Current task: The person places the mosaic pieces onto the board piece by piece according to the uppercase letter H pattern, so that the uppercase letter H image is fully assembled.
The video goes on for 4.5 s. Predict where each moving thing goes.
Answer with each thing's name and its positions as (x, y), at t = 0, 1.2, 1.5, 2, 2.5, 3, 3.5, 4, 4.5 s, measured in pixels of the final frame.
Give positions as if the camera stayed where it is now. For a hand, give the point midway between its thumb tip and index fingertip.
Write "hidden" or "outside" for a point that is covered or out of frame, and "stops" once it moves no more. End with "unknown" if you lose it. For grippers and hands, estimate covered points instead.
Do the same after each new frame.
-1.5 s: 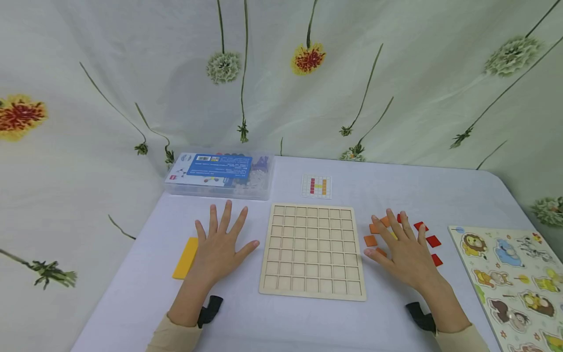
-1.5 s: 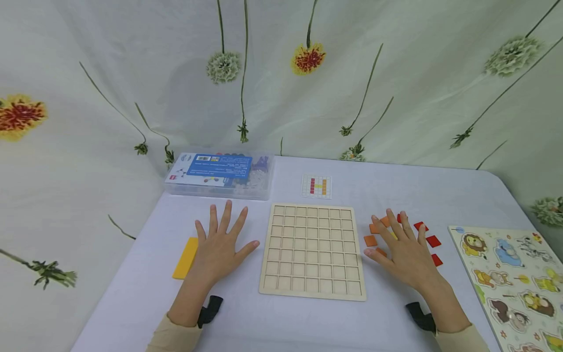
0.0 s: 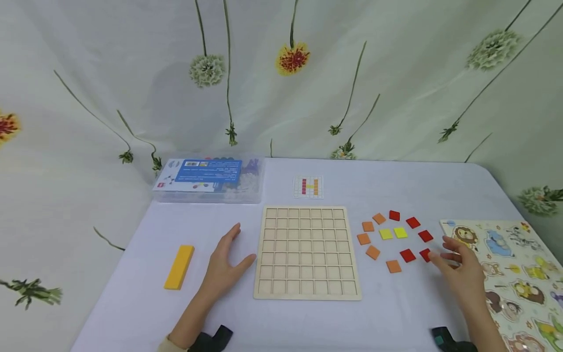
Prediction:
red square tile: (426, 254) (427, 254) (431, 251) (402, 224) (326, 208) (294, 218) (293, 222) stops
left hand: (236, 239) (250, 252) stops
right hand: (425, 243) (419, 256) (422, 252) (392, 224) (318, 209) (286, 219) (284, 224) (294, 220) (372, 221)

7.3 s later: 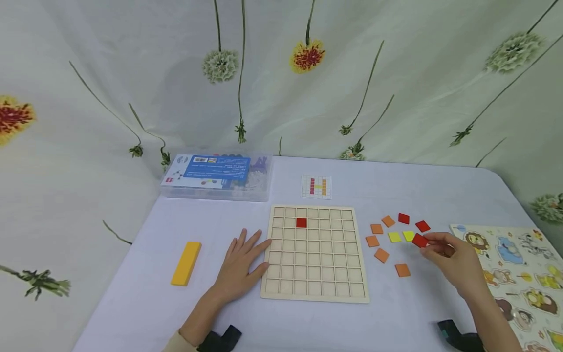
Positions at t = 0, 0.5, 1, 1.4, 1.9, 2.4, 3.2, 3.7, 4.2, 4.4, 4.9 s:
red square tile: (420, 241) (372, 220) (321, 222) (304, 230) stops
right hand: (409, 240) (363, 221) (314, 223) (295, 231) (293, 234) (297, 234) (404, 218) (428, 231) (425, 238) stops

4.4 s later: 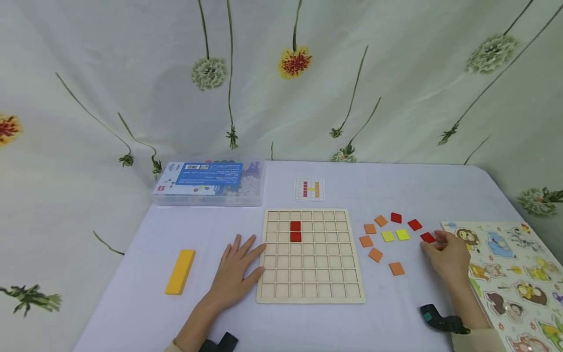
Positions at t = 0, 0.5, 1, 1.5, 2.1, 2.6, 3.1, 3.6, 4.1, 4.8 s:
red square tile: (428, 238) (426, 238) (426, 233) (393, 223) (320, 228) (297, 244) (295, 249) stops
right hand: (418, 238) (418, 239) (416, 234) (382, 223) (311, 229) (287, 246) (285, 249) (308, 238) (385, 208) (408, 218)

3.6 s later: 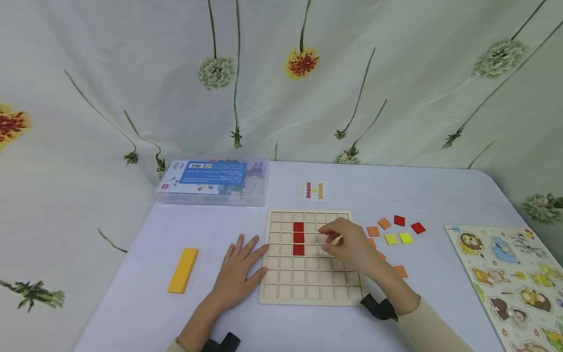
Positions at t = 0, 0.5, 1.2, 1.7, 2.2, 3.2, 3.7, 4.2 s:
red square tile: (418, 228) (418, 228) (418, 228) (418, 227) (421, 227) (360, 227) (308, 253) (300, 261)
right hand: (311, 239) (389, 210) (411, 221) (408, 229) (412, 229) (350, 228) (300, 253) (291, 262)

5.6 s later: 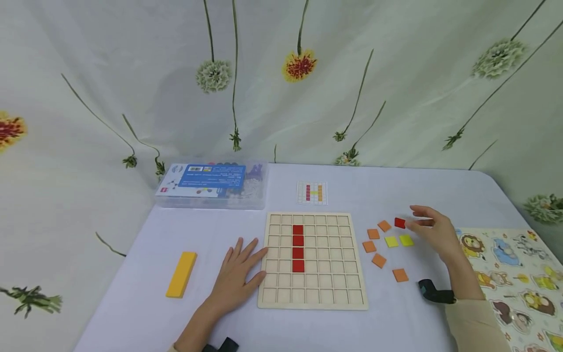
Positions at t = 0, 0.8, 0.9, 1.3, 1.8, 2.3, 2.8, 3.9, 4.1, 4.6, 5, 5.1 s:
red square tile: (399, 223) (400, 222) (400, 223) (405, 221) (395, 216) (341, 246) (304, 272) (299, 279) stops
right hand: (395, 213) (391, 224) (391, 224) (396, 221) (386, 218) (333, 248) (297, 273) (292, 276) (304, 263) (378, 226) (397, 226) (400, 227)

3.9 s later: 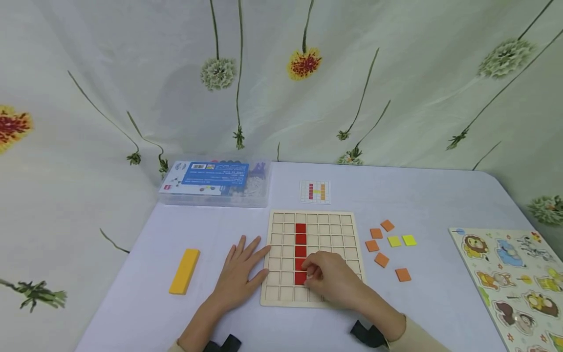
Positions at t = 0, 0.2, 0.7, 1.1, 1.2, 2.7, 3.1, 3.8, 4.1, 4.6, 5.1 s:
yellow square tile: (409, 241) (409, 241) (409, 241) (409, 241) (409, 241) (410, 239) (400, 231) (338, 235) (318, 245) (313, 251) (314, 251)
right hand: (295, 274) (307, 261) (381, 226) (400, 225) (403, 227) (400, 239) (392, 232) (331, 236) (312, 245) (305, 251) (307, 251)

